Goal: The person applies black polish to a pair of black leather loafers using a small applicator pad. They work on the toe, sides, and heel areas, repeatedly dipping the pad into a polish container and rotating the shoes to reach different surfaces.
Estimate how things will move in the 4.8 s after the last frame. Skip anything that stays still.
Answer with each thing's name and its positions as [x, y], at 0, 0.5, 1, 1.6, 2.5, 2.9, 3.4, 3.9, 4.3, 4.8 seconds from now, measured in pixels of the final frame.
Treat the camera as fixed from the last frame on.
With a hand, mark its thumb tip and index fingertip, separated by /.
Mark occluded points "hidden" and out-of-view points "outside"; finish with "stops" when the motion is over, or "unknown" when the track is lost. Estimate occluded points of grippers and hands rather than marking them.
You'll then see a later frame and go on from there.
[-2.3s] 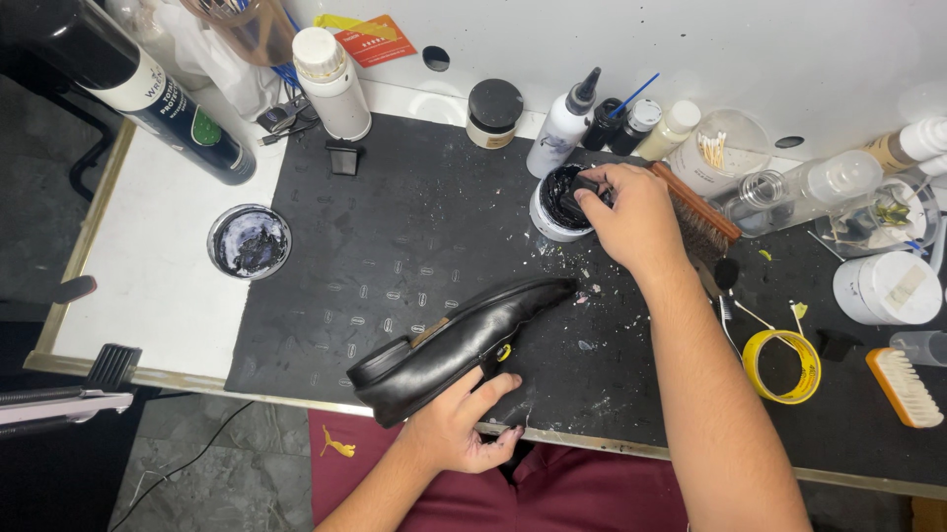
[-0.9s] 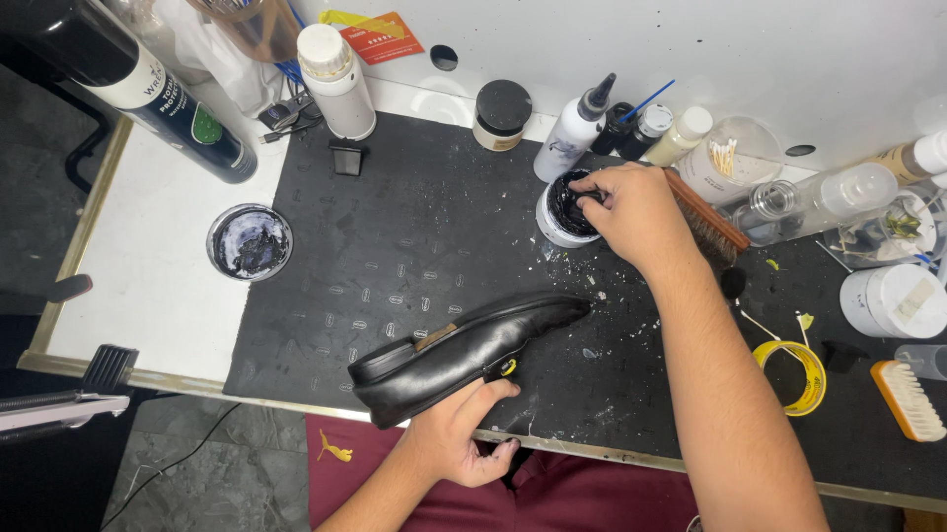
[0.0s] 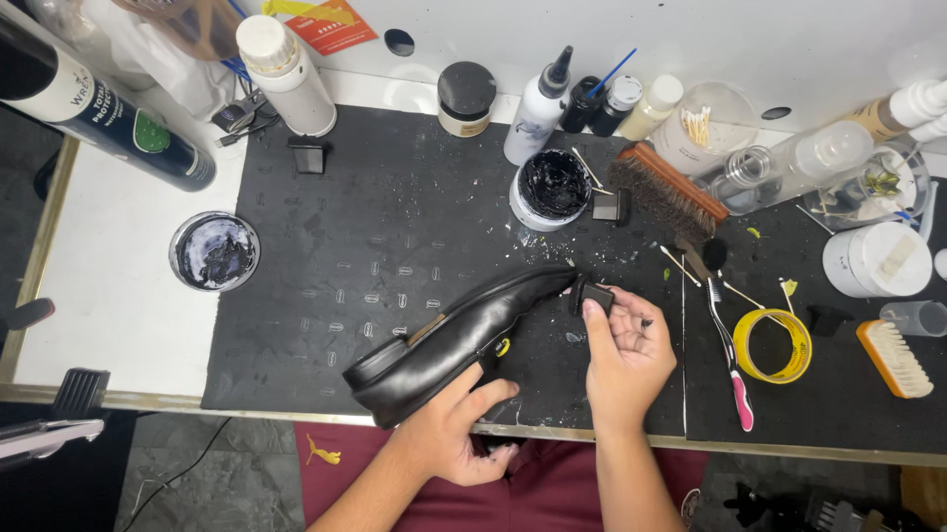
black leather loafer: [451, 341] [452, 340] [450, 335] [455, 318] [460, 341] [461, 342] [460, 345] [467, 352] [465, 347] [453, 337]
small black applicator pad: [592, 297] [594, 288] [567, 294] [560, 282] [576, 284] [582, 279] [545, 298] [572, 286] [601, 284] [565, 175]
left hand: [507, 448]/[512, 389] [490, 448]/[486, 367] [485, 446]/[454, 346] [471, 425]/[415, 305] [511, 460]/[501, 365] [518, 463]/[515, 369] [524, 465]/[529, 374] [525, 468]/[549, 383] [525, 463]/[536, 377] [519, 445]/[505, 365]
right hand: [594, 306]/[613, 292] [582, 296]/[603, 281] [563, 301]/[582, 285] [559, 290]/[579, 281] [566, 290]/[584, 270] [568, 287]/[584, 266] [556, 296]/[569, 271] [562, 295]/[575, 271] [599, 289]/[613, 266] [569, 185]/[578, 155]

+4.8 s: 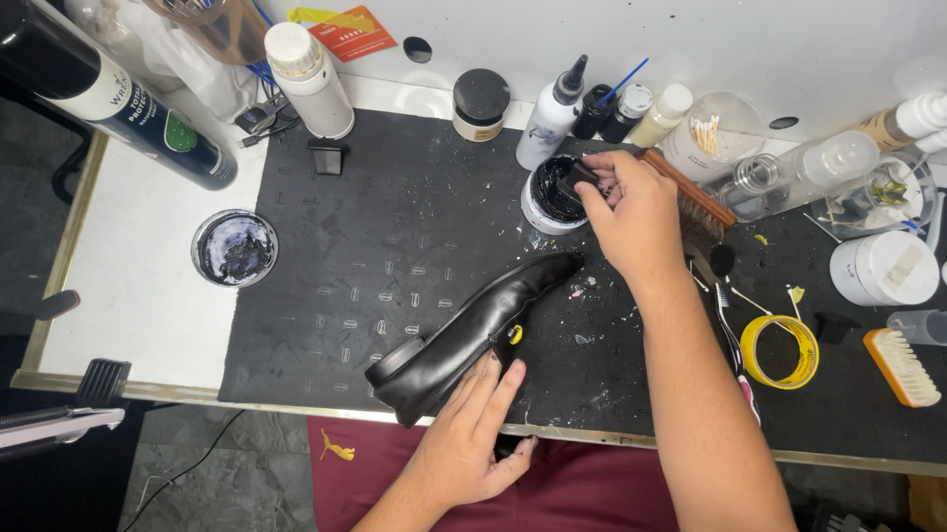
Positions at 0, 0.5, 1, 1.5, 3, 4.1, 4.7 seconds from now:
black leather loafer: [466, 335] [465, 330] [474, 308] [459, 323] [472, 331] [480, 340] [472, 330]
small black applicator pad: [579, 179] [585, 182] [605, 242] [587, 265] [561, 281] [555, 286] [586, 270]
left hand: [530, 443]/[517, 363] [518, 426]/[503, 394] [478, 359]/[437, 269] [364, 320]/[399, 289] [343, 368]/[405, 320] [357, 394]/[406, 342] [421, 424]/[399, 352]
right hand: [582, 189]/[591, 159] [580, 188]/[579, 165] [624, 242]/[623, 216] [595, 276]/[611, 248] [564, 295]/[581, 284] [568, 293]/[580, 270] [592, 280]/[609, 255]

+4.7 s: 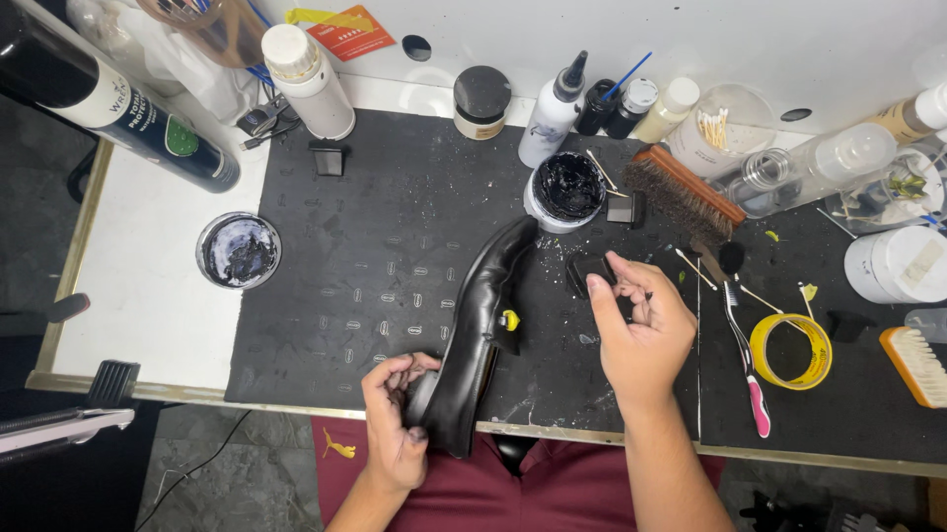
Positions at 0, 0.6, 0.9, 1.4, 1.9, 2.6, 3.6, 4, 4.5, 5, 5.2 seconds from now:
black leather loafer: [473, 332] [483, 343] [490, 348] [498, 351] [499, 356] [476, 337] [473, 348] [490, 346] [495, 341] stops
small black applicator pad: [589, 272] [564, 275] [540, 330] [580, 309] [639, 269] [570, 189] [521, 336] [545, 333] [514, 351] [561, 327] [560, 330]
left hand: [422, 427]/[400, 354] [391, 433]/[409, 356] [398, 428]/[419, 367] [443, 414]/[440, 383] [421, 413]/[421, 380] [404, 411]/[402, 376] [413, 403]/[406, 387] [448, 418]/[434, 397] [462, 416]/[441, 400] [471, 421]/[448, 406] [473, 423]/[449, 407]
right hand: [595, 281]/[612, 257] [570, 288]/[584, 266] [557, 329]/[564, 310] [577, 324]/[588, 303] [634, 274]/[653, 251] [579, 203]/[576, 177] [528, 356]/[530, 339] [540, 353]/[542, 337] [533, 354]/[538, 337] [561, 338]/[571, 322] [558, 339]/[572, 324]

